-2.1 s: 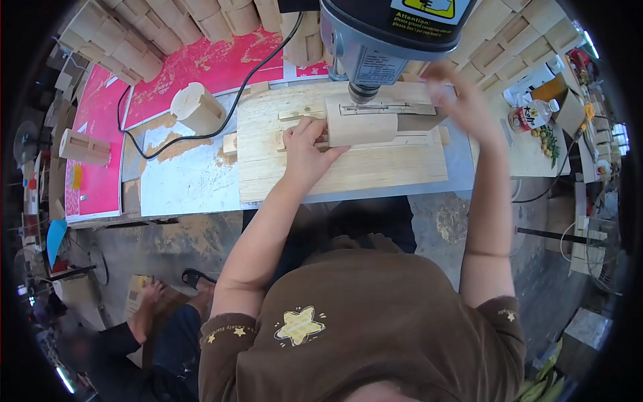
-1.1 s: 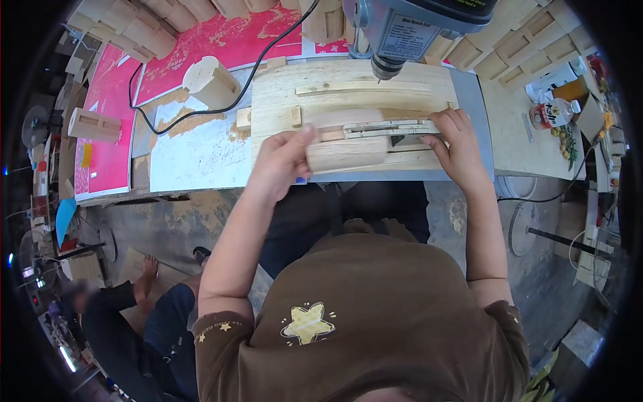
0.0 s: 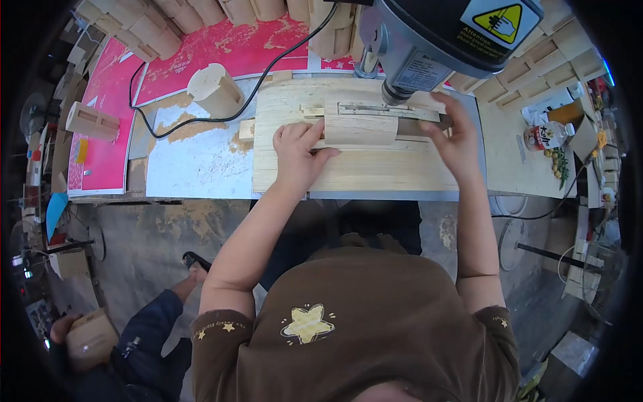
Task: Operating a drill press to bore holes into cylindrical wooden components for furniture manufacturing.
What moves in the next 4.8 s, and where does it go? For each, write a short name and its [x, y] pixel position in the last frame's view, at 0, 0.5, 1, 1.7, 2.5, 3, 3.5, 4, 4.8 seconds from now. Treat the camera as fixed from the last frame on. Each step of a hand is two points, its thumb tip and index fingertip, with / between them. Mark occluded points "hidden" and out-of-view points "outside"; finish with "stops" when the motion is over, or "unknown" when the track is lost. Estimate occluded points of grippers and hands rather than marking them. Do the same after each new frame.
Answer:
grooved wooden cylinder: [361, 121] [361, 122] [359, 121] [385, 123] [387, 122] [389, 122] [323, 151] [312, 165] [375, 122]
wooden drilling jig: [406, 126] [409, 127] [408, 125] [430, 129] [433, 129] [437, 129] [393, 154] [386, 163] [419, 128]
metal drill press feed lever: hidden hidden [463, 94] [471, 98] [481, 103] hidden hidden hidden hidden
left hand: [334, 154]/[325, 123] [333, 152]/[326, 124] [332, 152]/[324, 123] [354, 152]/[351, 122] [357, 151]/[350, 123] [365, 148]/[355, 127] [295, 180]/[283, 163] [287, 156]/[288, 169] [349, 163]/[337, 126]
right hand: [428, 119]/[439, 93] [531, 21]/[521, 15] [444, 128]/[446, 116] outside/[507, 9] [485, 122]/[479, 114] [471, 76]/[473, 54] [435, 151]/[439, 132] [426, 158]/[431, 139] [431, 132]/[435, 111]

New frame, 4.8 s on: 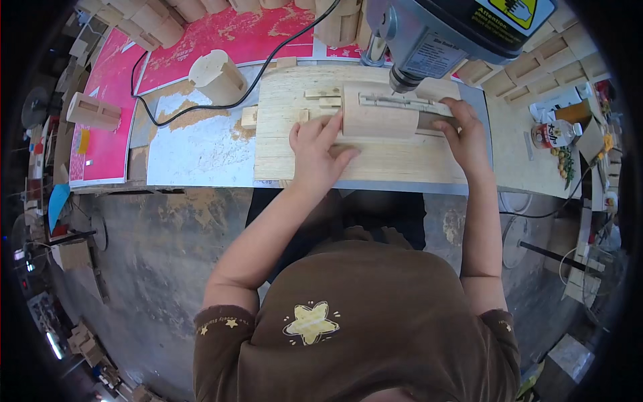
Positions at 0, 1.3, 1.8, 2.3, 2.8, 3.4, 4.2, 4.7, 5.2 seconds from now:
grooved wooden cylinder: [381, 112] [367, 110] [382, 111] [394, 109] [395, 110] [390, 109] [292, 150] [181, 164] [159, 148]
wooden drilling jig: [425, 119] [416, 116] [429, 118] [442, 117] [445, 118] [435, 117] [384, 145] [392, 148] [407, 149]
metal drill press feed lever: hidden [477, 82] [487, 84] [497, 87] [483, 91] hidden hidden hidden hidden
left hand: [353, 152]/[342, 114] [335, 143]/[331, 112] [349, 142]/[345, 112] [365, 142]/[362, 111] [370, 143]/[367, 112] [365, 139]/[356, 111] [266, 142]/[264, 155] [210, 173]/[185, 162] [182, 159]/[156, 153]
right hand: [437, 123]/[442, 102] [469, 121]/[467, 100] outside [513, 112]/[497, 98] [489, 125]/[477, 114] [469, 66]/[467, 45] [425, 140]/[432, 121] [438, 150]/[444, 130] [445, 152]/[453, 133]

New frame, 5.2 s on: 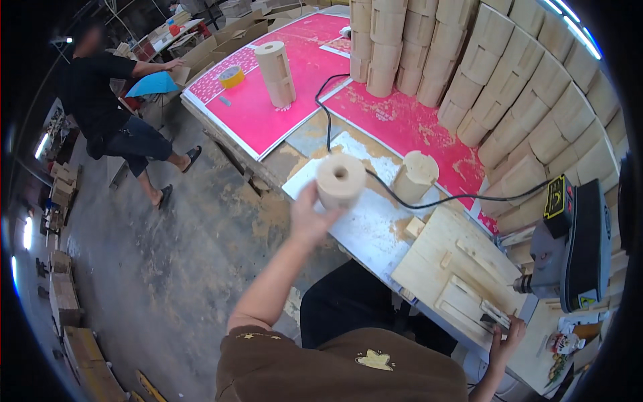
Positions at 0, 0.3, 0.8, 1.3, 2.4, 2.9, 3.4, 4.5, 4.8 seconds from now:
grooved wooden cylinder: [340, 182] [268, 42] [268, 33] [281, 35] stops
grooved wooden cylinder: [415, 176] [415, 176] [415, 176] [415, 176] [444, 265] [443, 295] [461, 301] [480, 274] [480, 274]
wooden drilling jig: [476, 313] [479, 312] [477, 319] [478, 307] [463, 346] [472, 315] [476, 317] [499, 295] [498, 296]
left hand: [343, 205]/[323, 176] [283, 58]/[259, 50] [276, 40]/[252, 38] [417, 186]/[398, 133] [437, 257]/[438, 233] [447, 291]/[447, 274] [457, 275]/[453, 263] [448, 282]/[462, 261] [447, 282]/[457, 262]
right hand: [497, 328]/[510, 318] [498, 332]/[511, 322] [495, 340]/[509, 331] [496, 330]/[511, 318] [486, 356]/[502, 340] [488, 325]/[504, 315] [488, 330]/[507, 320] [500, 300]/[520, 291] [597, 282]/[601, 271]

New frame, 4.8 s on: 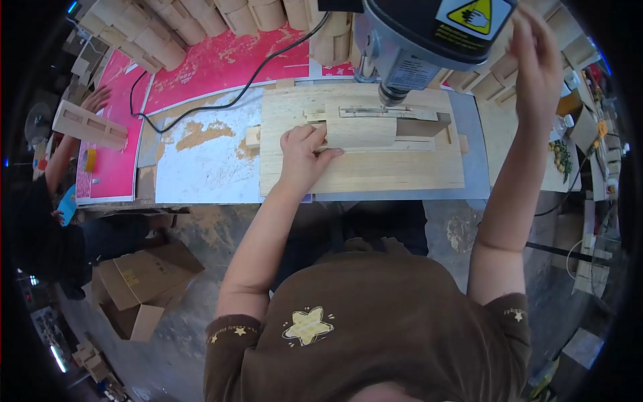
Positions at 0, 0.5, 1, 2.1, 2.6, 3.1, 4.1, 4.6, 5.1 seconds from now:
grooved wooden cylinder: [361, 123] [353, 124] [364, 123] [384, 121] [376, 122] [374, 124] [310, 170] [362, 168] [380, 138]
wooden drilling jig: [406, 128] [400, 126] [409, 129] [428, 127] [419, 125] [419, 125] [394, 175] [408, 168] [422, 143]
metal drill press feed lever: hidden [478, 70] [455, 94] [460, 92] [477, 59] hidden hidden hidden hidden
left hand: [336, 156]/[327, 131] [333, 156]/[325, 131] [339, 157]/[333, 128] [359, 152]/[352, 126] [353, 152]/[344, 126] [361, 152]/[350, 126] [284, 163]/[283, 177] [341, 158]/[328, 173] [365, 185]/[347, 144]
right hand: [508, 24]/[504, 12] [504, 65]/[494, 63] [446, 124]/[441, 113] [456, 122]/[450, 115] [491, 42]/[488, 36] outside [438, 166]/[439, 150] [429, 167]/[430, 150] [435, 146]/[437, 125]

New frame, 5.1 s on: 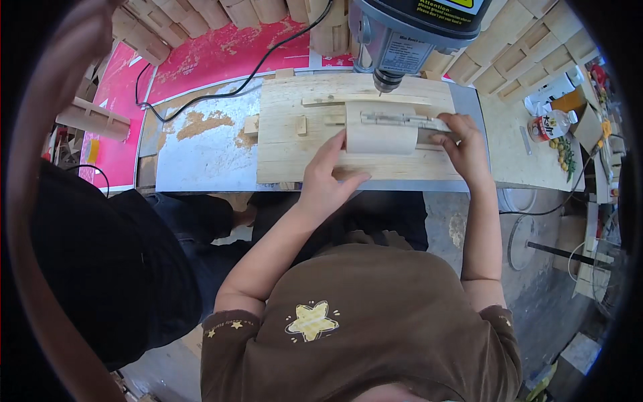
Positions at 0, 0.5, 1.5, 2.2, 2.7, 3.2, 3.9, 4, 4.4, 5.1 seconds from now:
grooved wooden cylinder: [381, 128] [356, 114] [357, 111] [383, 113] [380, 114] [383, 114] [381, 113] [374, 119] [283, 155] [323, 160]
wooden drilling jig: [424, 135] [401, 117] [404, 117] [427, 118] [425, 118] [427, 119] [423, 115] [416, 124] [400, 165] [399, 164]
left hand: [365, 175]/[347, 133] [336, 147]/[326, 118] [334, 146]/[326, 120] [352, 144]/[346, 116] [355, 144]/[351, 115] [356, 146]/[350, 117] [365, 140]/[353, 119] [356, 145]/[345, 126] [272, 176]/[267, 156] [301, 145]/[300, 161]
right hand: [437, 138]/[440, 116] [414, 117]/[416, 93] [471, 101]/[467, 97] outside [476, 94]/[469, 94] [463, 97]/[462, 93] [420, 116]/[422, 90] [420, 128]/[422, 107] [452, 166]/[453, 153] [446, 160]/[444, 148]

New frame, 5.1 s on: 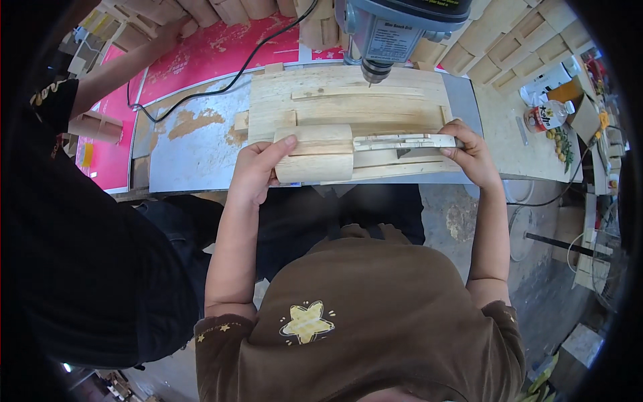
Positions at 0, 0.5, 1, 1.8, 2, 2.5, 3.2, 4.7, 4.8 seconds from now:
grooved wooden cylinder: [313, 154] [327, 152] [363, 150] [349, 104] [348, 104] [349, 105] [348, 104] [373, 106] [373, 105]
wooden drilling jig: [392, 155] [396, 157] [410, 155] [394, 108] [394, 107] [397, 108] [395, 107] [412, 109] [415, 108]
left hand: [290, 139]/[290, 155] [306, 136]/[301, 156] [318, 127]/[332, 151] [326, 141]/[312, 111] [325, 141]/[314, 110] [324, 138]/[317, 111] [323, 139]/[313, 113] [346, 136]/[337, 113] [345, 133]/[337, 110]
right hand: [440, 150]/[438, 138] [446, 159]/[444, 148] [428, 158]/[430, 143] [411, 108]/[415, 86] [427, 94]/[430, 72] outside [432, 100]/[432, 79] [426, 107]/[426, 99] [434, 104]/[432, 98]

